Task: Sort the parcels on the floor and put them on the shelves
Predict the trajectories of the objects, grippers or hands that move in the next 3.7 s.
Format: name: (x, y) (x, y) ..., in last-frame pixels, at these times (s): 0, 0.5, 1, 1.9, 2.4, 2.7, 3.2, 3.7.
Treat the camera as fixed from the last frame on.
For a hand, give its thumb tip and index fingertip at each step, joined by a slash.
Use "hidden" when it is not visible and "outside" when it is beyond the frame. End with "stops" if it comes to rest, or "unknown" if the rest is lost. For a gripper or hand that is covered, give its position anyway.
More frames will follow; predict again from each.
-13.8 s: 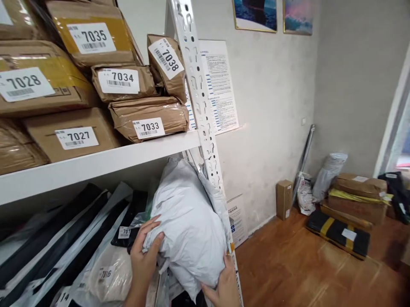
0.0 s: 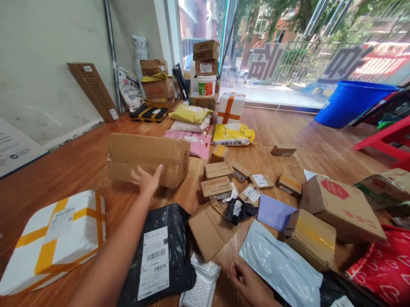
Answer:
long brown cardboard box: (149, 159) (140, 165) (148, 159) (160, 158) stops
small black plastic mailer: (239, 211) (239, 211) (239, 211) (238, 207) (233, 209) (250, 218) (284, 301) outside
small white bubble mailer: (201, 283) (201, 283) (201, 283) (201, 283) (220, 289) (248, 289) (252, 283) (251, 293)
left hand: (163, 165)/(139, 166) (172, 163)/(155, 164) (174, 164)/(161, 162) (227, 258)/(224, 243) outside/(221, 285) (242, 302)/(235, 293) outside/(268, 292) outside/(209, 306)

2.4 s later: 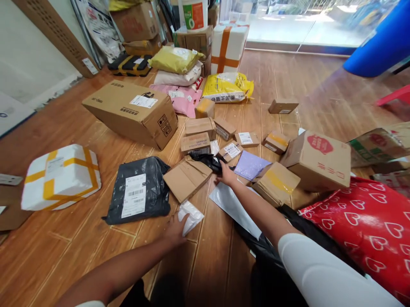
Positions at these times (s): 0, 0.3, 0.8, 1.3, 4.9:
small black plastic mailer: (208, 162) (221, 169) (228, 223) (182, 229) hidden
small white bubble mailer: (190, 217) (209, 217) (207, 212) (209, 219) (210, 215)
left hand: (185, 240)/(189, 214) (199, 223)/(198, 219) (225, 228)/(221, 218) (181, 228)/(176, 225) unknown
right hand: (218, 180)/(222, 163) (237, 186)/(233, 181) (233, 215)/(228, 213) (216, 230)/(213, 209) (232, 174)/(235, 168)

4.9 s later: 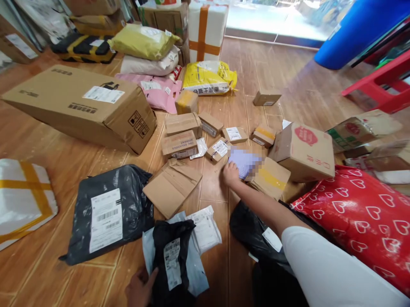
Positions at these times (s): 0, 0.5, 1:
small black plastic mailer: hidden (176, 257) outside
flat pale blue-grey mailer: hidden (193, 261) outside
purple mailer: (244, 162) (224, 173) (175, 260)
right hand: (224, 176)/(226, 168) (238, 164)/(232, 159) (200, 243)/(200, 231)

